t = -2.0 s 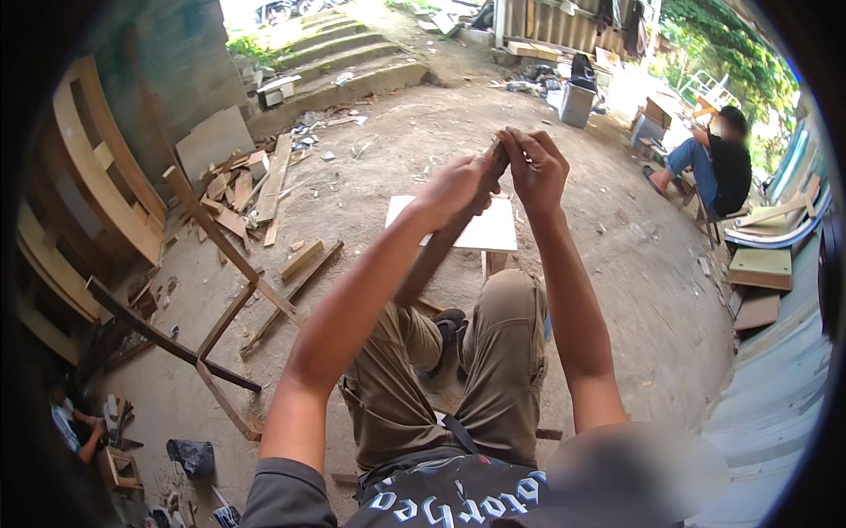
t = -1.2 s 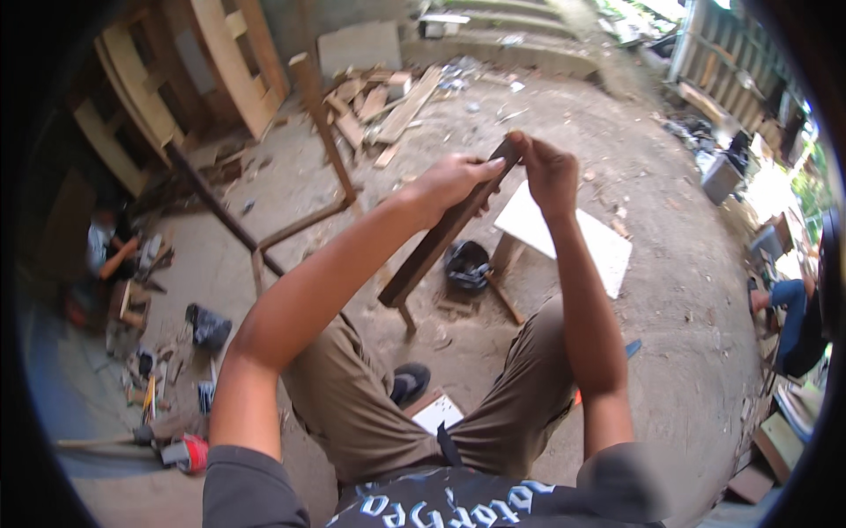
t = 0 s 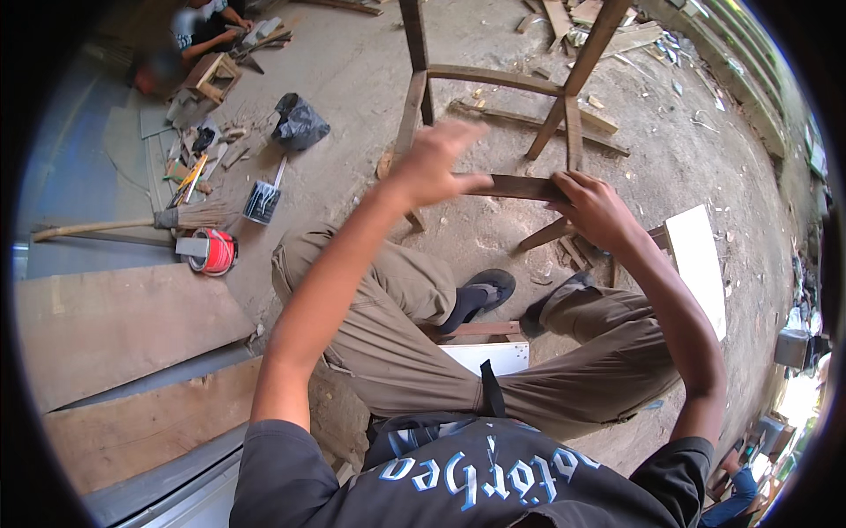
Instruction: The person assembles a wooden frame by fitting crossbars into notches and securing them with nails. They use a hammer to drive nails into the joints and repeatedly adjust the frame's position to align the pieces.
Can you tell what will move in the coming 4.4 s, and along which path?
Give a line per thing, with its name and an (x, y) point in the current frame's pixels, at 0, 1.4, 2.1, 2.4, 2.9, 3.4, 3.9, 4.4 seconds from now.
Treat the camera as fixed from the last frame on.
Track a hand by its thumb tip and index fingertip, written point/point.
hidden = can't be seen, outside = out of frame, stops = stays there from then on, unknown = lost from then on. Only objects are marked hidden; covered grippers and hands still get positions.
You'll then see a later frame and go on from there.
dark wooden crossbar: (505, 186) (481, 197) stops
left hand: (485, 174)/(481, 129) (400, 203)/(402, 179) (397, 202)/(401, 177) (401, 205)/(403, 180) (400, 204)/(403, 182) (391, 203)/(403, 163) (400, 203)/(405, 180) (398, 201)/(404, 176)
right hand: (554, 205)/(554, 176) (560, 231)/(561, 192) (555, 231)/(553, 202) (555, 230)/(556, 204) stops

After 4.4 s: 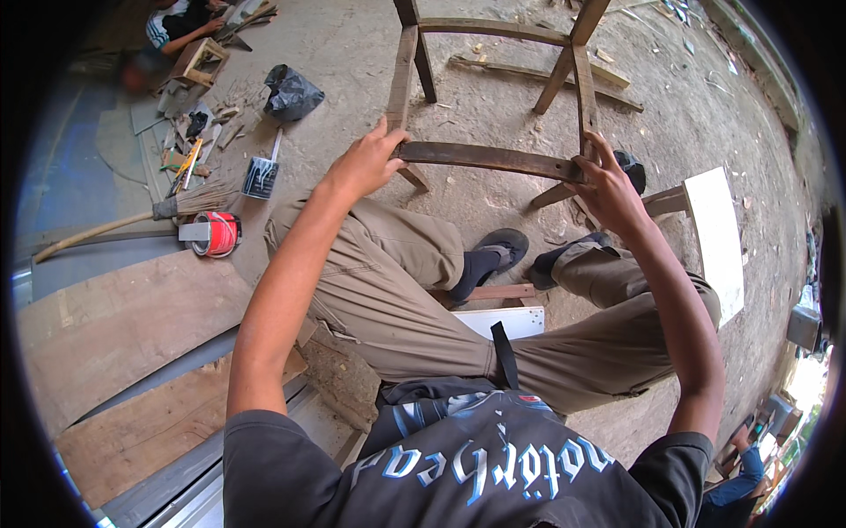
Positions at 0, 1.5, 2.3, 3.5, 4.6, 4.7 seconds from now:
left hand: (400, 163)/(405, 136) (398, 164)/(400, 139) (398, 164)/(400, 140) (401, 166)/(403, 141) (420, 116)/(399, 130) (420, 117)/(398, 131)

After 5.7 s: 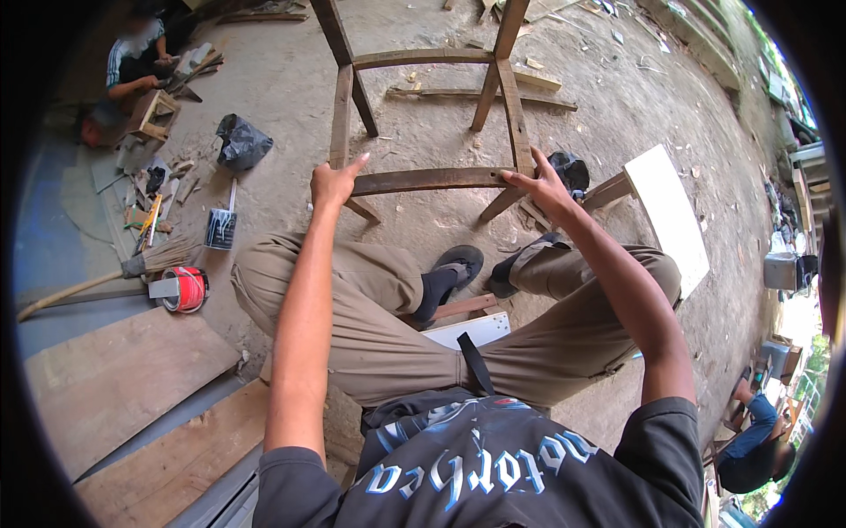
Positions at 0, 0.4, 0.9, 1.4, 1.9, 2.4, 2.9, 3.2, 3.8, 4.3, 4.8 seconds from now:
dark wooden crossbar: (430, 178) (427, 179) (424, 161) (449, 167) (435, 211) (449, 216) (432, 225) (435, 231) stops
wooden chair frame: (427, 90) (423, 90) (402, 67) (399, 85) (391, 123) (412, 134) (390, 147) (392, 151) stops
left hand: (365, 159)/(343, 171) (365, 153)/(348, 164) (359, 152)/(349, 164) (409, 176)/(417, 189) (430, 201)/(439, 205) (432, 210)/(442, 218) (444, 241)/(433, 220) (445, 239)/(438, 227) stops
right hand: (504, 173)/(520, 149) (500, 168)/(504, 162) (505, 134)/(515, 121) (462, 129)/(491, 99) (425, 183)/(434, 156) (422, 191)/(429, 164) (435, 212)/(443, 192) (433, 221)/(443, 200) stops

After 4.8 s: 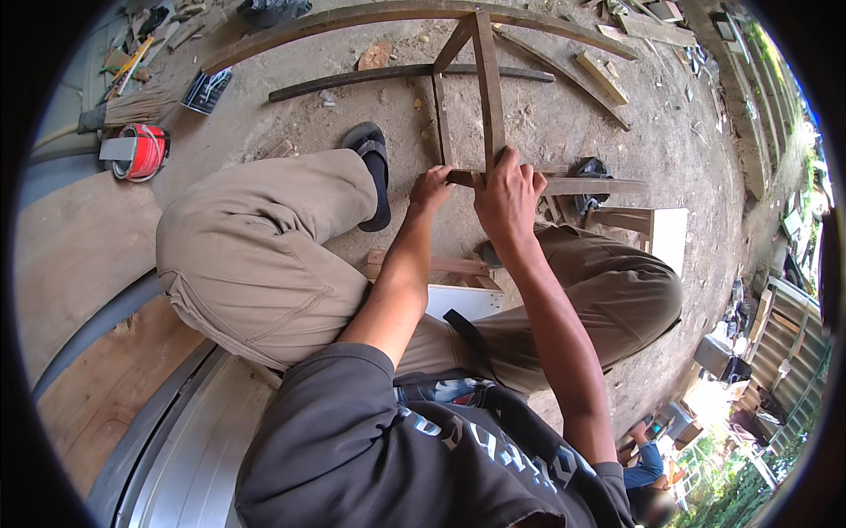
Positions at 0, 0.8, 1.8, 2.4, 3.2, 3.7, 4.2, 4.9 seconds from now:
dark wooden crossbar: (464, 178) (462, 177) (467, 180) (476, 180) (488, 181) (486, 178) (476, 178) hidden
left hand: (454, 182)/(451, 172) (453, 183)/(448, 174) (451, 186)/(447, 173) (473, 185)/(470, 150) (495, 188)/(492, 178) (487, 194)/(488, 170) (512, 81)/(503, 94) (488, 75)/(485, 104)
right hand: (479, 175)/(507, 156) (487, 178)/(501, 161) (484, 198)/(509, 150) (489, 201)/(510, 177) (505, 198)/(523, 174) (508, 195)/(526, 170) (497, 188)/(515, 169) (551, 205)/(582, 201)

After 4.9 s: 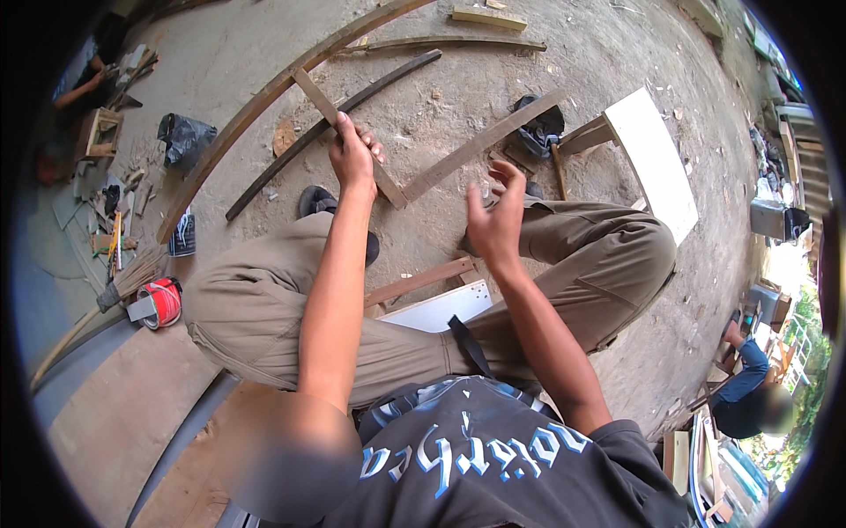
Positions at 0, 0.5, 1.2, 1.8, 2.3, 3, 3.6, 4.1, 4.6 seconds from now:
dark wooden crossbar: hidden hidden (392, 178) (400, 187) (398, 198) hidden hidden hidden hidden
wooden chair frame: (333, 119) (329, 112) (328, 112) (326, 119) (320, 120) (333, 128) (326, 137) (331, 136) (329, 116)
left hand: (340, 113)/(360, 134) (338, 116)/(360, 132) (331, 121)/(354, 136) (327, 124)/(351, 138) (329, 127)/(317, 129) (393, 154)/(375, 166) (368, 169)/(351, 181) (375, 164)/(357, 175) (382, 150)/(380, 145)
right hand: (464, 184)/(497, 159) (440, 169)/(452, 165) (433, 173)/(446, 170) (395, 201)/(418, 178) (387, 205)/(409, 181) (494, 159)/(490, 162) (529, 141)/(531, 137) (524, 147)/(528, 139) (592, 99)/(602, 100)

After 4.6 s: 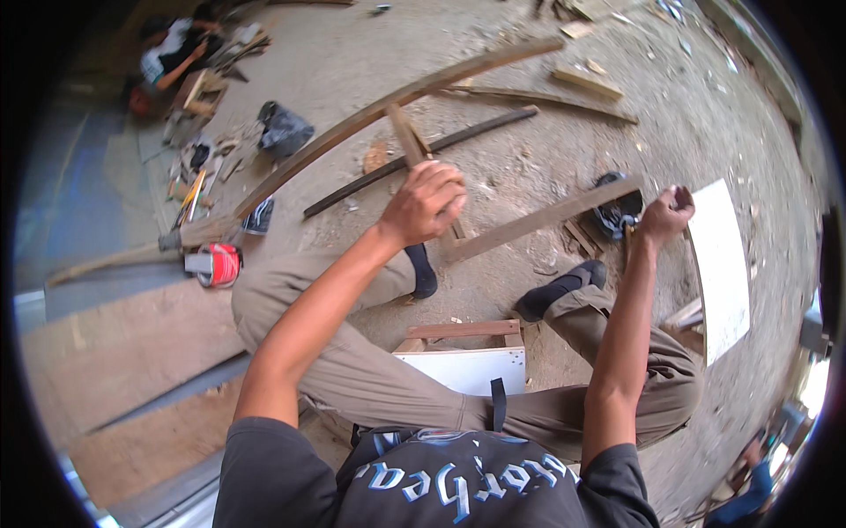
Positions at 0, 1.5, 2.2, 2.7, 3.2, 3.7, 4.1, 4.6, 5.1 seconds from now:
wooden chair frame: (418, 152) (403, 162) stops
large crumpled black plastic bag: (283, 129) (272, 133) (290, 181) (286, 183) (302, 175) (306, 170) (310, 174) (310, 177) (304, 165)
left hand: (459, 200)/(457, 194) (291, 158)/(266, 151) (318, 205)/(318, 196) (324, 211)/(320, 200) (314, 195)/(293, 186) (311, 191)/(299, 175) (315, 194)/(307, 181) (315, 193)/(309, 184) (299, 174)/(297, 171)
right hand: (671, 186)/(681, 187) (347, 209)/(353, 208) (328, 199)/(326, 190) (306, 200)/(301, 194) (325, 188)/(323, 169) (313, 170)/(314, 162) (313, 181)/(325, 174) (318, 173)/(319, 168) (315, 157)/(321, 155)

